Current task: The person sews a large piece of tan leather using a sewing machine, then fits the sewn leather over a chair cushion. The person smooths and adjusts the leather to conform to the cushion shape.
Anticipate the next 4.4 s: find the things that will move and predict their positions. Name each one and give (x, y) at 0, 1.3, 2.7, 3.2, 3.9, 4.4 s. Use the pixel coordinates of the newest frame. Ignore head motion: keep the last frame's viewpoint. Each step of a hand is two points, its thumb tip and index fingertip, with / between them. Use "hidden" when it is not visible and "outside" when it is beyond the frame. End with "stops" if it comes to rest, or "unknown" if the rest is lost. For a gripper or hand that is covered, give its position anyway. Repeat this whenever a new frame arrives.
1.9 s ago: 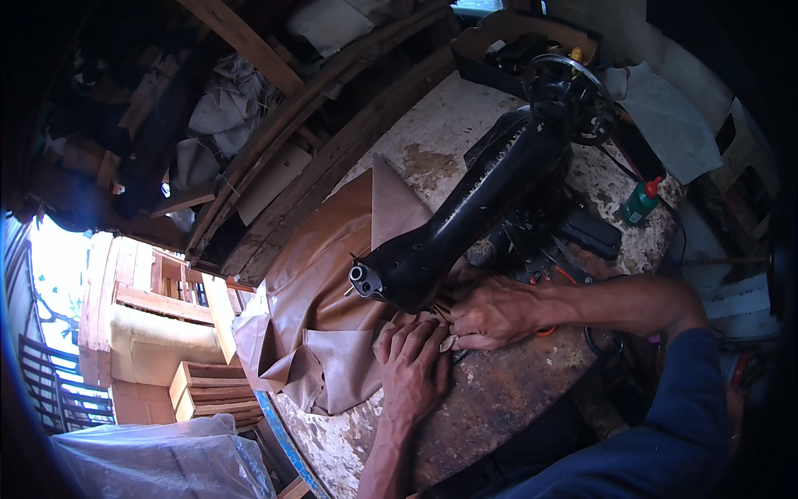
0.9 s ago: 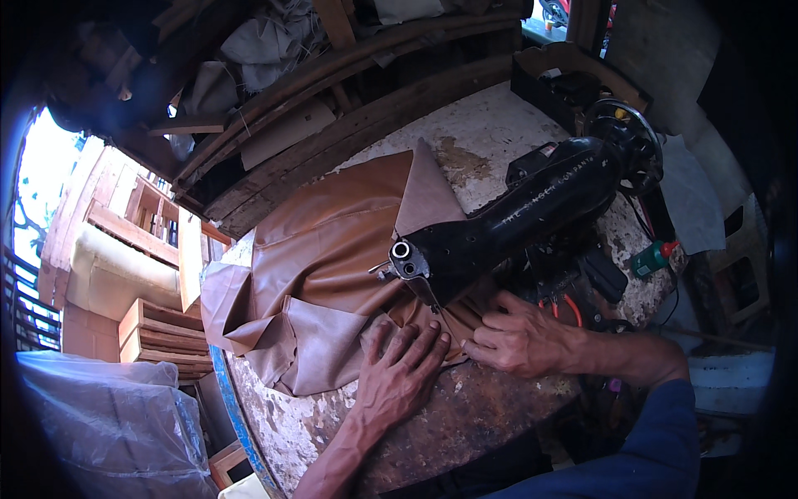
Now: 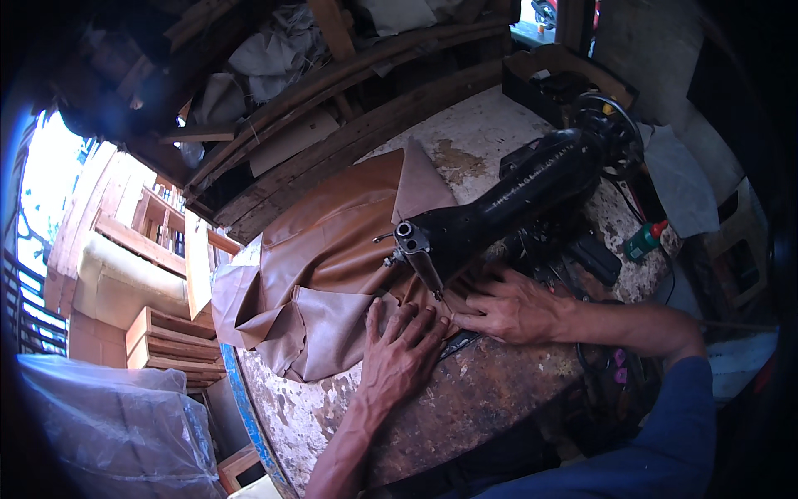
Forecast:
tan leather cover: (339, 262) (342, 270) (337, 261) (329, 263) (315, 255) (307, 260)
left hand: (438, 346)/(445, 318) (448, 347)/(449, 316) (447, 358)/(449, 322) (447, 349)/(444, 309) (437, 335)/(437, 298) (408, 278)/(409, 251)
right hand: (478, 325)/(453, 317) (453, 331)/(465, 330) (476, 304)/(457, 285) (459, 285)/(456, 282) (464, 274)/(456, 264) (428, 243)/(422, 224)

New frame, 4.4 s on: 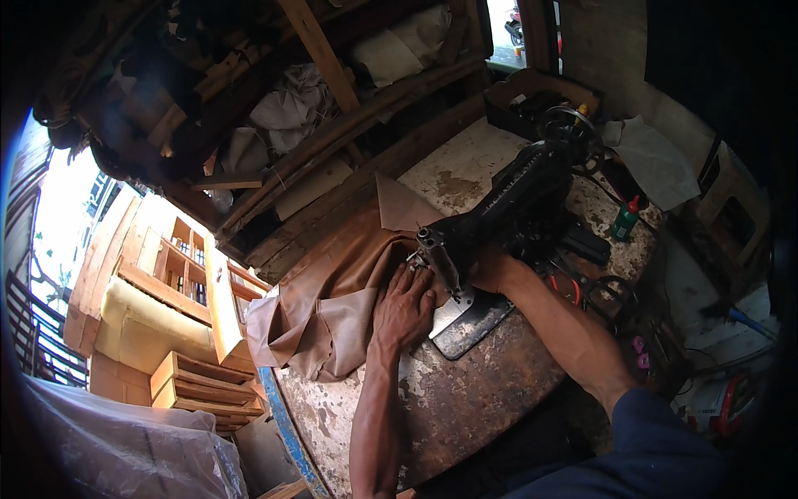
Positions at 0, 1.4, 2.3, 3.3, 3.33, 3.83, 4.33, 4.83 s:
tan leather cover: (339, 284) (303, 353) (309, 369) (330, 378) (329, 377) (306, 427) (60, 409) outside
orange-handled scissors: (561, 282) (493, 348) (407, 411) (513, 329) stops
left hand: (429, 291)/(427, 268) (368, 368)/(323, 353) (386, 388)/(363, 366) (422, 408)/(413, 395) (425, 407)/(414, 394) (404, 483)/(398, 481) outside outside
right hand: (441, 258)/(435, 243) (508, 327)/(507, 298) (402, 384)/(404, 363) (506, 361)/(502, 337) (508, 363)/(505, 339) (419, 452)/(390, 430) (91, 434)/(84, 416) outside

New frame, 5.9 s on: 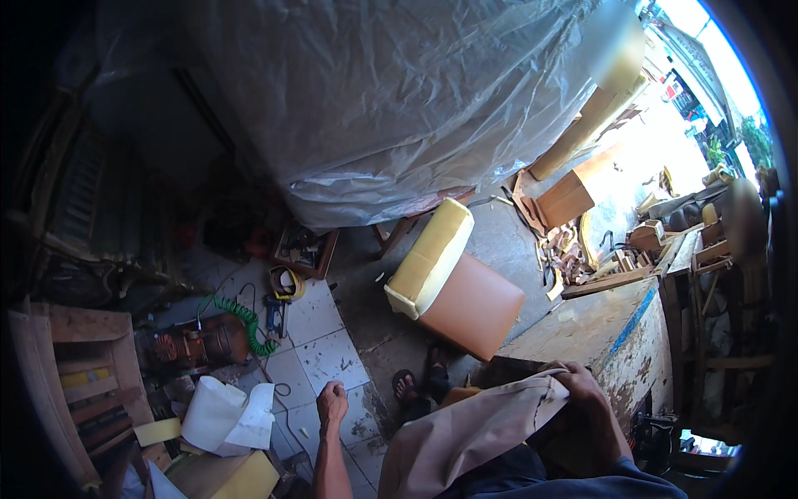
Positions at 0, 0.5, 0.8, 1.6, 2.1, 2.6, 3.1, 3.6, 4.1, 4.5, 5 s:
tan leather cover: (471, 430) (526, 380) (503, 399) (460, 427) (490, 399) (560, 416) (533, 340) (464, 364) (456, 367) stops
padded chair with tan seat: (454, 284) (452, 287) (443, 314) (461, 338) (441, 336) (444, 328) stops
left hand: (341, 386)/(340, 386) (410, 281)/(387, 278) (406, 338)/(385, 343) (419, 331)/(412, 312) (391, 352)/(377, 338) (526, 409)/(571, 384) (468, 320)/(481, 320) (444, 408)/(447, 402) (476, 368)/(466, 363) (472, 361)/(460, 355) (444, 363)/(440, 358)
right hand: (548, 384)/(536, 379) (509, 436)/(513, 423) (511, 432)/(522, 422) (454, 446)/(461, 439) (480, 417)/(487, 401) (568, 470)/(566, 444) (567, 391)/(572, 377) (469, 426)/(472, 428) (473, 413)/(468, 409) (465, 408)/(461, 406) (460, 408)/(454, 405)

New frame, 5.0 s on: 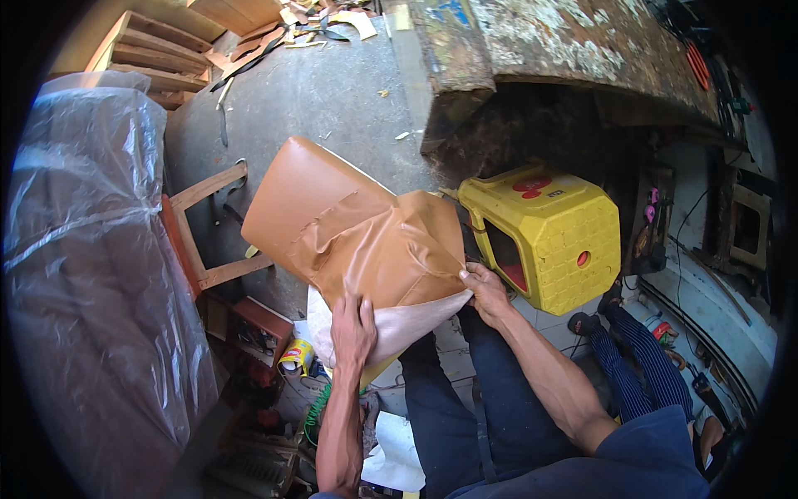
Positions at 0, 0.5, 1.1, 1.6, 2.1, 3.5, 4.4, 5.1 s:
tan leather cover: (387, 268) (370, 290) (362, 309) (376, 301) (378, 309) (402, 285) (399, 276) (388, 285)
left hand: (367, 301)/(361, 299) (381, 366)/(368, 376) (383, 373)/(379, 368) (388, 350)/(391, 337) (415, 361)/(417, 353) (401, 213)/(389, 221) (407, 195)/(403, 194) (318, 283)/(321, 280)
right hand: (459, 271)/(456, 267) (453, 267)/(446, 238) (349, 360)/(353, 342) (359, 349)/(358, 324) (343, 346)/(337, 335) (468, 253)/(461, 256) (466, 254)/(461, 260) (484, 209)/(491, 203)

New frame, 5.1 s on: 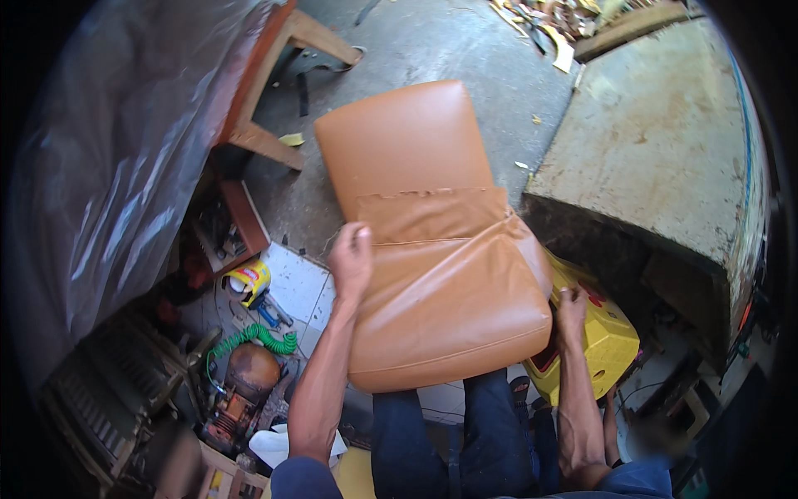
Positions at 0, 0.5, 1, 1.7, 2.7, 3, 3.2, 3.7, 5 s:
tan leather cover: (446, 293) (441, 290) (450, 292) (438, 304) (437, 297) (436, 292) (437, 291) (443, 302) (446, 315)
left hand: (371, 237)/(372, 235) (388, 352)/(405, 338) (362, 300)/(363, 305) (350, 257)/(342, 260) (483, 251)/(470, 236) (481, 245)/(465, 234) (481, 241)/(466, 233) (371, 240)/(356, 230) (419, 263)/(422, 240)
right hand: (563, 287)/(565, 285) (377, 260)/(379, 242) (473, 212)/(482, 193) (494, 230)/(501, 228) (515, 290)/(502, 298) (516, 286)/(507, 298) (515, 291)/(506, 303) (504, 239)/(512, 225) (442, 253)/(433, 240)

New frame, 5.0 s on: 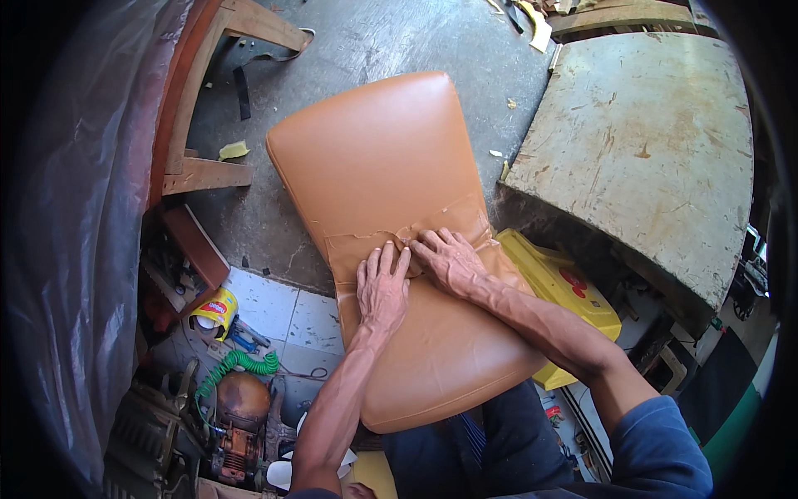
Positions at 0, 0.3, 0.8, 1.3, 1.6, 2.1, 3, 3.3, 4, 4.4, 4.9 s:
tan leather cover: (443, 331) (443, 331) (440, 341) (434, 344) (441, 344) (444, 343) (450, 342) (442, 340) (452, 341) (457, 338) (461, 340)
left hand: (406, 279)/(405, 254) (406, 281)/(403, 278) (408, 279)/(401, 286) (405, 289)/(403, 278) (414, 285)/(409, 280) (413, 277)/(409, 285) (422, 273)/(410, 274) (335, 282)/(327, 284) (348, 285)/(356, 294) (352, 284)/(355, 295) (356, 279)/(363, 291)
right hand: (428, 266)/(417, 251) (425, 269)/(423, 265) (411, 269)/(428, 271) (416, 277)/(427, 268) (424, 276)/(427, 276) (413, 268)/(418, 272) (453, 266)/(468, 265) (387, 307)/(387, 291) (350, 291)/(369, 289) (363, 301)/(388, 302) (364, 301)/(374, 293)

